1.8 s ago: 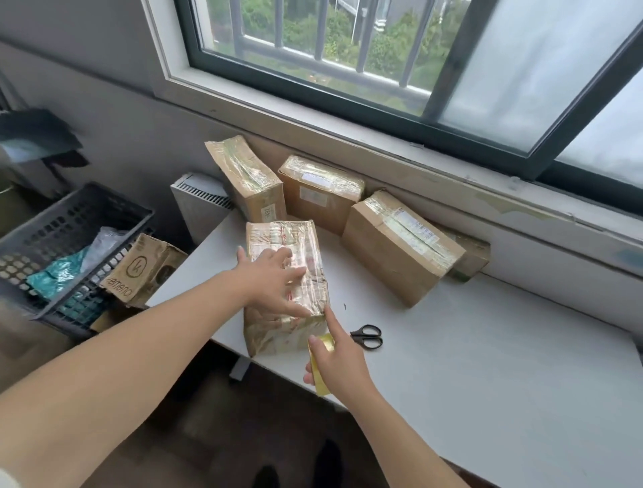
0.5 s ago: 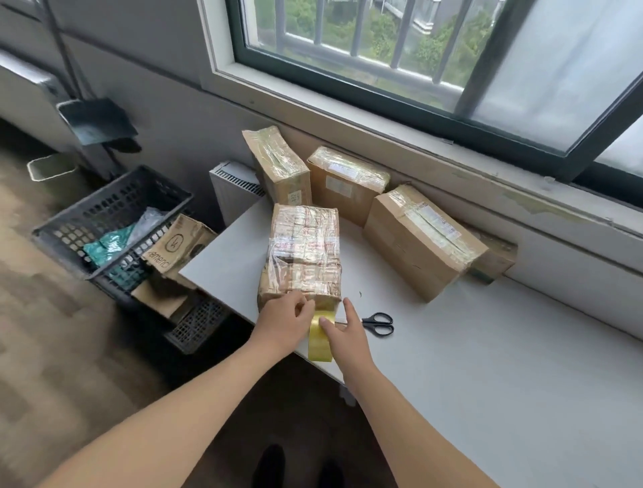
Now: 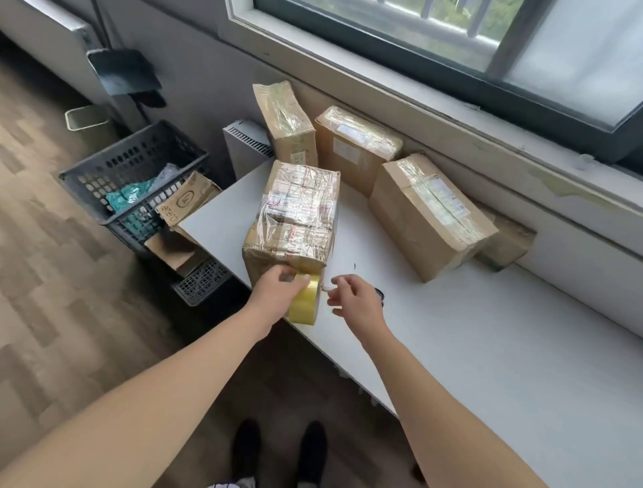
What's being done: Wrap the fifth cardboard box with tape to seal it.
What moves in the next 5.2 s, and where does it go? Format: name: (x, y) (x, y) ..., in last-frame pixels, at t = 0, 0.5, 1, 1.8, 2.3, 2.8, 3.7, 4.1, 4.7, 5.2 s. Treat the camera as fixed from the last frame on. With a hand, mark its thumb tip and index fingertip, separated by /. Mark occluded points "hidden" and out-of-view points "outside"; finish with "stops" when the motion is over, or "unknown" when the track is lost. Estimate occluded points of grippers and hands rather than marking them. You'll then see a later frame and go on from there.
tape-wrapped cardboard box with red and black print: (293, 221) (293, 221) (293, 221) (293, 221) (293, 221) (293, 221) (293, 221) (300, 220) (295, 211) (316, 217)
yellow tape roll: (304, 299) (301, 305) (297, 305) (287, 305) (284, 305) (283, 304) (283, 317) (240, 305) (206, 247) (216, 244)
black-handled scissors: (378, 296) (355, 303) (360, 314) (356, 300) (344, 294) (335, 288) (376, 317) (365, 309) (345, 292) (345, 292)
left hand: (307, 270)/(300, 270) (303, 274)/(304, 273) (300, 273)/(304, 276) (306, 281)/(304, 278) (305, 284)/(304, 281) (300, 281)/(301, 281) (311, 286)/(312, 294) (274, 282)/(273, 293) (237, 229)/(234, 238) (244, 228)/(243, 238)
right hand: (343, 281)/(332, 282) (370, 308)/(375, 304) (375, 329)/(377, 333) (345, 308)/(360, 322) (335, 300)/(351, 312) (328, 294)/(349, 306) (392, 330)/(400, 335) (286, 249)/(305, 213) (250, 211)/(284, 190) (315, 250)/(326, 212)

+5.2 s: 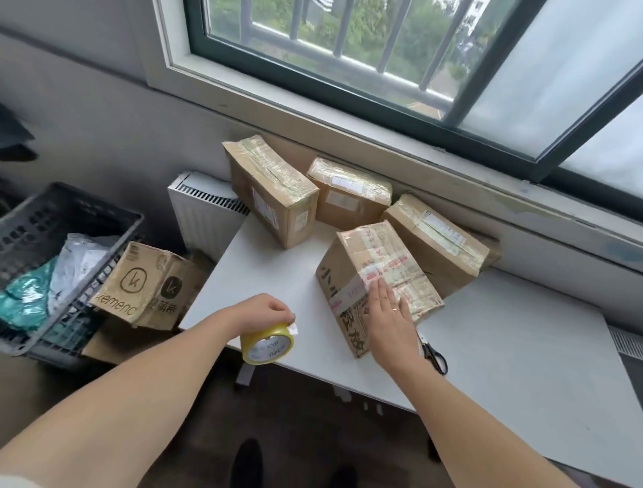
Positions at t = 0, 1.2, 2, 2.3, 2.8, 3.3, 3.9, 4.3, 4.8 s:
tape-wrapped cardboard box with red and black print: (374, 285) (352, 285) (349, 285) (351, 285) (347, 282) (346, 287) (334, 282) (321, 284) (324, 288)
yellow tape roll: (267, 343) (269, 339) (269, 350) (268, 347) (266, 351) (273, 332) (252, 319) (247, 339) (246, 346)
left hand: (294, 315)/(294, 325) (301, 314)/(299, 324) (301, 325)/(299, 336) (300, 322)/(298, 332) (298, 325)/(296, 337) (301, 304)/(301, 313) (281, 293)/(277, 305) (281, 315)/(277, 327) (281, 324)/(279, 338)
right hand: (379, 316)/(381, 278) (386, 295)/(380, 289) (354, 288)/(402, 275) (348, 286)/(402, 265) (338, 288)/(393, 250) (357, 287)/(393, 279) (329, 286)/(352, 277) (370, 283)/(379, 286) (350, 299)/(357, 260)

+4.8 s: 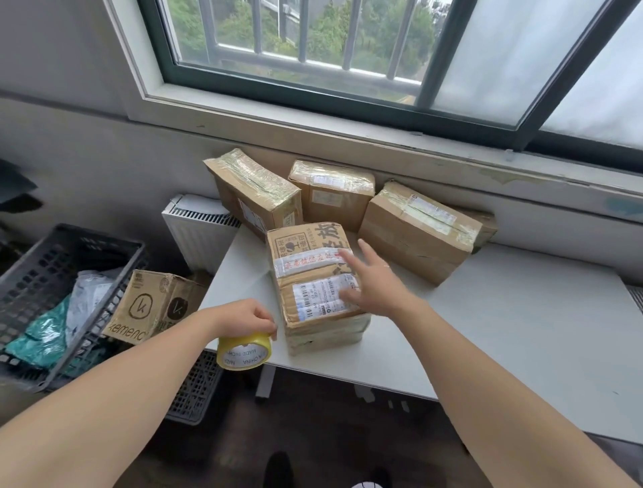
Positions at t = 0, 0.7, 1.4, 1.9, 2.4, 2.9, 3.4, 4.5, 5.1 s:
tape-wrapped cardboard box with red and black print: (316, 285) (311, 280) (330, 270) (337, 294) (347, 277) (338, 256) (326, 243) stops
yellow tape roll: (244, 351) (226, 371) (239, 345) (248, 338) (249, 337) (256, 317) (252, 315) (395, 308) (378, 316)
left hand: (277, 325)/(277, 339) (261, 343)/(259, 358) (272, 314)/(270, 325) (278, 308)/(278, 321) (277, 306)/(279, 317) (279, 286)/(282, 295) (275, 284)/(279, 293) (417, 300)/(418, 296) (394, 335)/(399, 324)
right hand: (341, 291)/(344, 252) (332, 303)/(336, 253) (377, 256)/(378, 284) (381, 251)/(377, 251) (400, 242)/(400, 243) (386, 244)/(392, 261) (386, 271)/(379, 280) (434, 259)/(427, 267) (437, 328)/(432, 334)

